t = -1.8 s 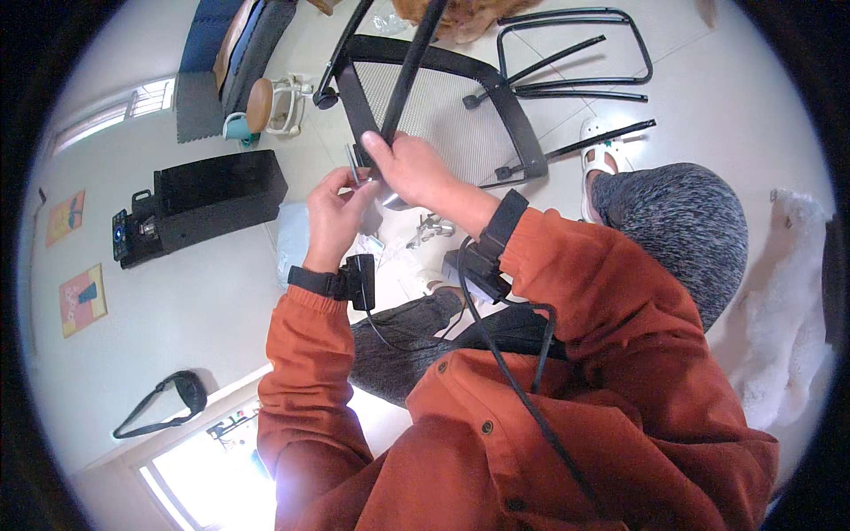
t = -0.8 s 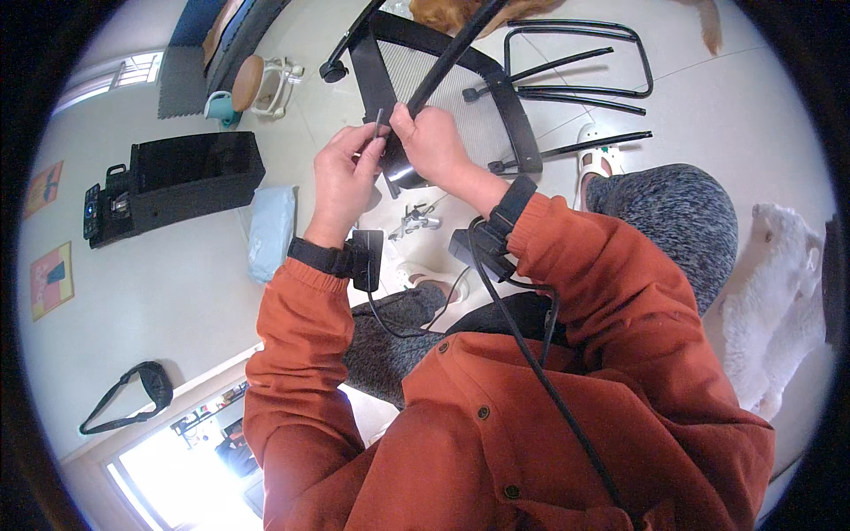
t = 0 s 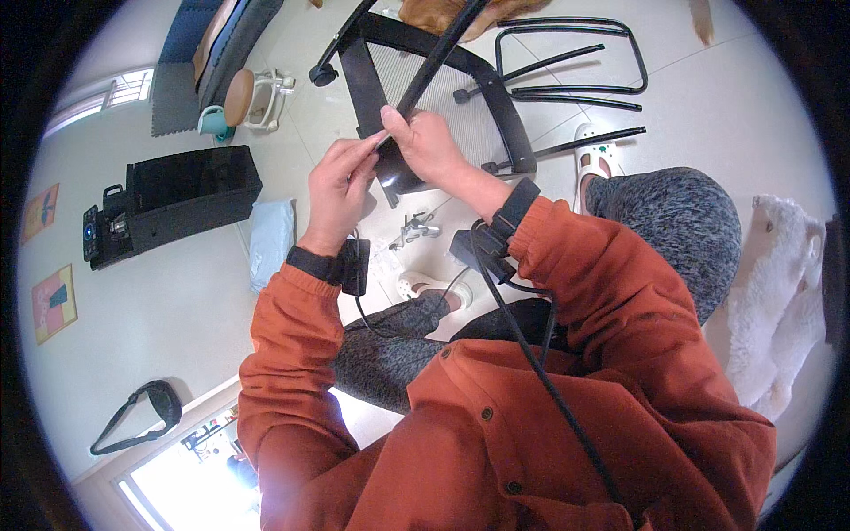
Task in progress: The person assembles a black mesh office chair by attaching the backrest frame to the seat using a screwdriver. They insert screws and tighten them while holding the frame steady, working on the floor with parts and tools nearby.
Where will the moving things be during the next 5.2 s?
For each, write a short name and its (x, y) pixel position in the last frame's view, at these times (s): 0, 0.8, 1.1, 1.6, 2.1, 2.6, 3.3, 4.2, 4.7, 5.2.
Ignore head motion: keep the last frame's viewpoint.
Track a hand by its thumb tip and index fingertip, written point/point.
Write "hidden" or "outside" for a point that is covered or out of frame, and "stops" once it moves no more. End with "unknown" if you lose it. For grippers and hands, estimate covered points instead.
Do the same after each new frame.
black mesh chair backrest: (436, 93) (441, 100) (442, 101) (440, 101) (442, 99) (442, 101) (434, 108) (443, 114) (448, 122) (443, 122)
black metal chair tube: (438, 56) (426, 59) (425, 61) (423, 64) (424, 64) (430, 59) (483, 115) (455, 81) (371, 45) (321, 41)
silver hex key: (381, 139) (386, 160) (384, 191) (367, 175) (362, 185) (359, 165) hidden hidden hidden hidden
left hand: (372, 158)/(381, 134) (369, 169)/(371, 161) (363, 180)/(377, 171) (381, 192)/(367, 176) (354, 179)/(365, 161) (353, 175)/(362, 154) (360, 173)/(371, 149) (365, 170)/(366, 150) (354, 173)/(352, 157) (347, 172)/(348, 161)
right hand: (383, 110)/(392, 136) (379, 119)/(394, 145) (376, 119)/(395, 144) (377, 121)/(394, 149) (377, 116)/(396, 144) (376, 120)/(396, 150) (402, 162)/(406, 171) (382, 170)/(381, 174) (385, 174)/(373, 166) (390, 167)/(386, 167)

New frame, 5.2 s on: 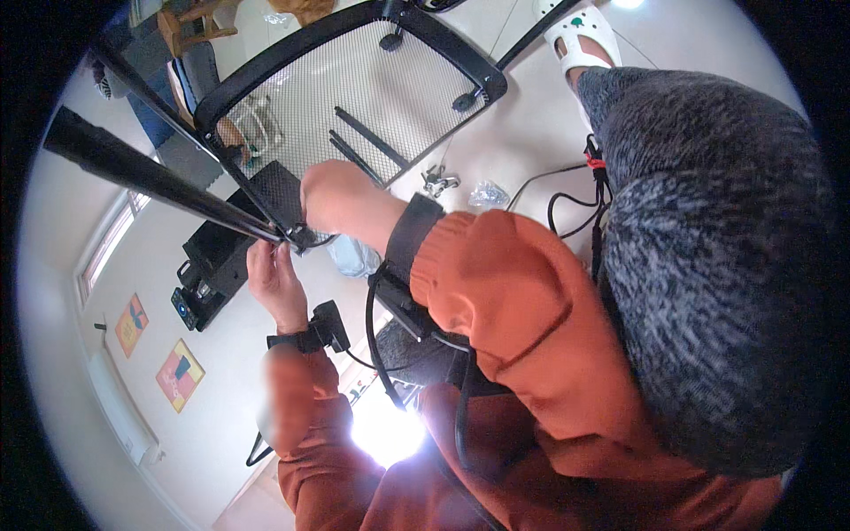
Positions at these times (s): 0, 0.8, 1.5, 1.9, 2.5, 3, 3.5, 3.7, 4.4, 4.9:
right hand: (316, 208)/(316, 205) (292, 214)/(297, 207) (297, 213)/(298, 218) (301, 225)/(290, 225) (293, 203)/(305, 209) (289, 221)/(299, 229) (271, 226)/(289, 235) (269, 236)/(282, 238) (272, 219)/(283, 226) (299, 209)/(299, 207)

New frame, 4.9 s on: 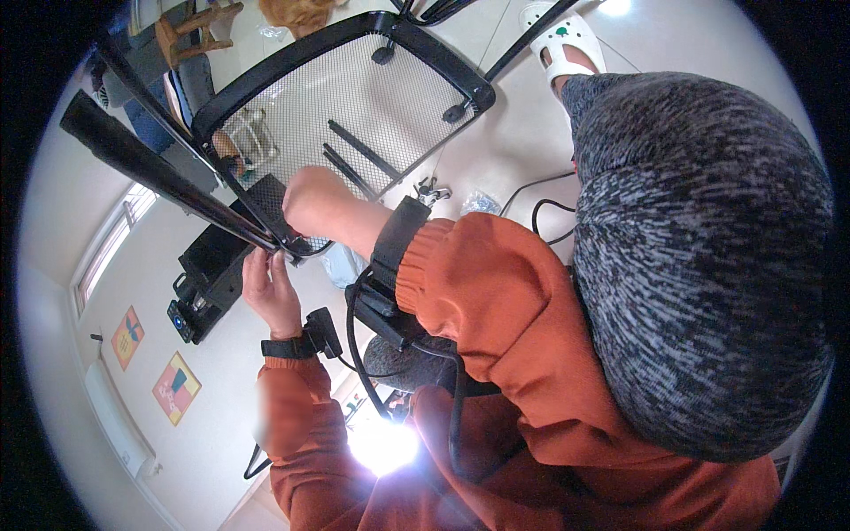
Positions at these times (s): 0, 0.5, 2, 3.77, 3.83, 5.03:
black mesh chair backrest: (340, 119) (339, 119) (243, 189) (242, 196) (244, 194) (333, 131)
black metal chair tube: (167, 183) (166, 190) (217, 128) (230, 146) (234, 142) (143, 250)
small silver wrench: hidden hidden hidden (303, 261) (303, 262) (282, 249)
left hand: (275, 254)/(268, 252) (279, 257)/(268, 244) (280, 247)/(266, 233) (309, 260)/(240, 266) (316, 257)/(247, 260) (317, 267)/(258, 257)
right hand: (296, 217)/(296, 215) (277, 231)/(277, 227) (249, 234)/(274, 216) (256, 247)/(278, 249) (256, 248)/(278, 252) (285, 231)/(290, 229)

